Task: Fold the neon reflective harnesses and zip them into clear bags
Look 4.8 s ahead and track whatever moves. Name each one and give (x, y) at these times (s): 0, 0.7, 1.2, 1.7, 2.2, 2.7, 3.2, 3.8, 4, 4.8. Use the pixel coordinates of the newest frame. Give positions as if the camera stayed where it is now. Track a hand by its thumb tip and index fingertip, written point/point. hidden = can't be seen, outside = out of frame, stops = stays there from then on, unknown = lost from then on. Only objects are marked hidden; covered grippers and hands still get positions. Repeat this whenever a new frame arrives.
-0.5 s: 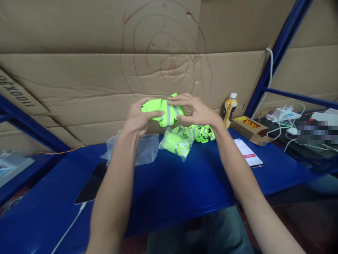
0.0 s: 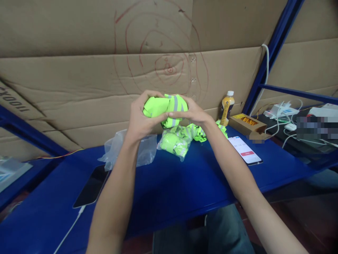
neon reflective harness: (165, 110) (161, 109) (166, 113) (173, 123) (185, 136) (187, 133) (183, 136) (184, 138) (184, 138) (181, 143)
clear zip bag: (146, 150) (146, 150) (146, 150) (146, 150) (144, 149) (146, 144) (152, 144) (157, 145) (158, 145) (158, 149)
left hand: (174, 114)/(163, 101) (156, 91)/(158, 96) (156, 98)/(164, 97) (153, 112)/(162, 108) (157, 143)/(141, 136) (142, 139)/(136, 125) (177, 148)/(163, 123) (178, 153)/(166, 131) (176, 153)/(167, 130) (179, 152)/(170, 134)
right hand: (168, 117)/(166, 103) (160, 112)/(163, 99) (158, 107)/(160, 95) (169, 120)/(170, 109) (183, 134)/(184, 122) (184, 132)/(185, 119) (180, 135)/(180, 121) (180, 137)/(182, 124) (180, 137)/(182, 125) (176, 146)/(178, 134)

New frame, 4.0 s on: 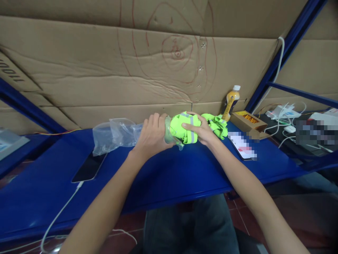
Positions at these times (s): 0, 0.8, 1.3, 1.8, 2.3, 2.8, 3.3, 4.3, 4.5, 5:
neon reflective harness: (185, 128) (182, 133) (183, 136) (182, 132) (184, 138) (182, 135) (181, 138) (176, 132) (179, 133) (178, 129)
clear zip bag: (158, 132) (159, 135) (159, 137) (158, 132) (159, 136) (158, 135) (157, 137) (156, 137) (154, 138) (148, 136)
left hand: (175, 142)/(169, 119) (178, 141)/(171, 122) (180, 149)/(175, 127) (175, 138)/(166, 124) (181, 144)/(173, 128) (181, 142)/(175, 122) (178, 138)/(176, 122) (176, 138)/(172, 119) (181, 140)/(173, 117) (180, 135)/(169, 113)
right hand: (181, 126)/(184, 115) (176, 134)/(180, 123) (180, 141)/(178, 129) (180, 134)/(181, 123) (183, 143)/(176, 128) (178, 135)/(181, 127) (174, 132)/(174, 127) (172, 141)/(171, 126) (174, 138)/(177, 134) (175, 134)/(177, 130)

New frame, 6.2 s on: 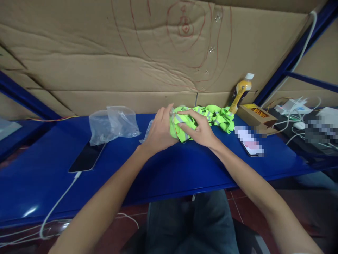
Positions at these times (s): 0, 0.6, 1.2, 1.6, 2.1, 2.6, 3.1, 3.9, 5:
left hand: (180, 133)/(175, 106) (182, 127)/(173, 103) (182, 133)/(177, 116) (177, 128)/(178, 112) (179, 132)/(181, 116) (181, 131)/(182, 112) (177, 128)/(175, 109) (181, 131)/(176, 103) (183, 131)/(175, 112)
right hand: (179, 125)/(177, 116) (179, 122)/(176, 107) (178, 126)/(176, 126) (176, 119)/(173, 120) (177, 122)/(175, 124) (179, 124)/(176, 118) (176, 124)/(174, 117) (178, 118)/(175, 114) (173, 130)/(174, 119)

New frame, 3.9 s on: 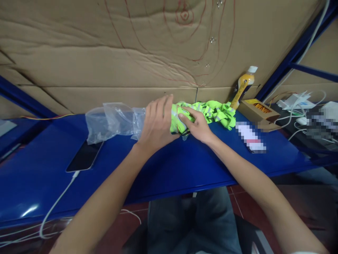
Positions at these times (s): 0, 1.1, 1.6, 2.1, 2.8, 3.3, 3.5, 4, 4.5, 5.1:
neon reflective harness: (178, 119) (177, 122) (174, 125) (166, 126) (162, 140) (172, 129) (173, 128) (177, 127) (180, 123) (173, 135)
clear zip bag: (151, 123) (160, 124) (165, 127) (164, 129) (162, 137) (173, 125) (173, 125) (177, 124) (180, 121) (173, 132)
left hand: (181, 128)/(175, 98) (183, 128)/(174, 108) (178, 129)/(178, 115) (180, 127)/(178, 107) (172, 107)/(172, 105) (184, 130)/(181, 108) (185, 130)/(182, 107) (186, 136)/(186, 110) (186, 132)/(182, 114) (181, 117)/(185, 112)
right hand: (177, 114)/(174, 110) (172, 127)/(174, 116) (171, 123)/(172, 126) (172, 122)/(168, 120) (166, 137)/(160, 130) (181, 115)/(177, 119) (183, 110)/(178, 112) (178, 125)/(175, 122) (190, 105)/(186, 113) (179, 118)/(176, 121)

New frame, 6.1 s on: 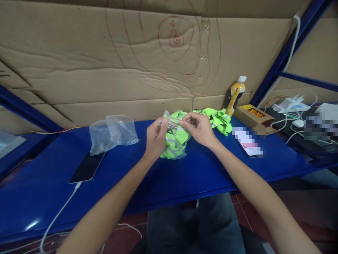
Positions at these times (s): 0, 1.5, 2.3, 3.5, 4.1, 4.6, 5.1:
neon reflective harness: (174, 141) (169, 146) (169, 146) (168, 143) (170, 144) (170, 145) (170, 147)
clear zip bag: (174, 138) (171, 143) (170, 144) (169, 139) (170, 140) (171, 142) (171, 144)
left hand: (166, 118)/(172, 126) (170, 121)/(170, 125) (175, 125)/(174, 128) (165, 120)/(165, 121) (173, 124)/(171, 122) (175, 125)/(173, 123) (176, 126)/(174, 126)

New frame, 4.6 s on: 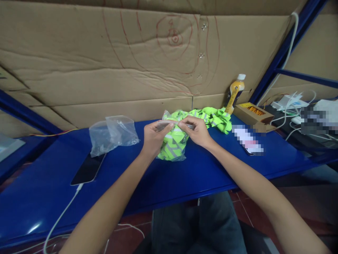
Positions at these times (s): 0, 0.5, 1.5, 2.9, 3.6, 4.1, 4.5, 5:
neon reflective harness: (173, 143) (173, 146) (172, 134) (150, 125) stops
clear zip bag: (173, 140) (173, 143) (173, 130) (150, 125) stops
neon reflective harness: (220, 120) (220, 120) (220, 120) (220, 120) (221, 120) (227, 113) (211, 74) (197, 80)
clear zip bag: (121, 131) (121, 131) (121, 131) (119, 127) (130, 118) (128, 128) (129, 124) (129, 124)
left hand: (176, 124)/(174, 122) (177, 125)/(175, 124) (176, 125)/(169, 117) (136, 120)/(120, 113) (148, 116)/(122, 107) (160, 120)/(151, 107) (196, 95)/(192, 70) (199, 92)/(194, 69)
right hand: (177, 123)/(179, 128) (177, 125)/(179, 129) (186, 116)/(185, 117) (171, 136)/(176, 120) (209, 123)/(218, 110) (228, 110)/(229, 104) (211, 71)/(213, 70) (197, 44)/(191, 83)

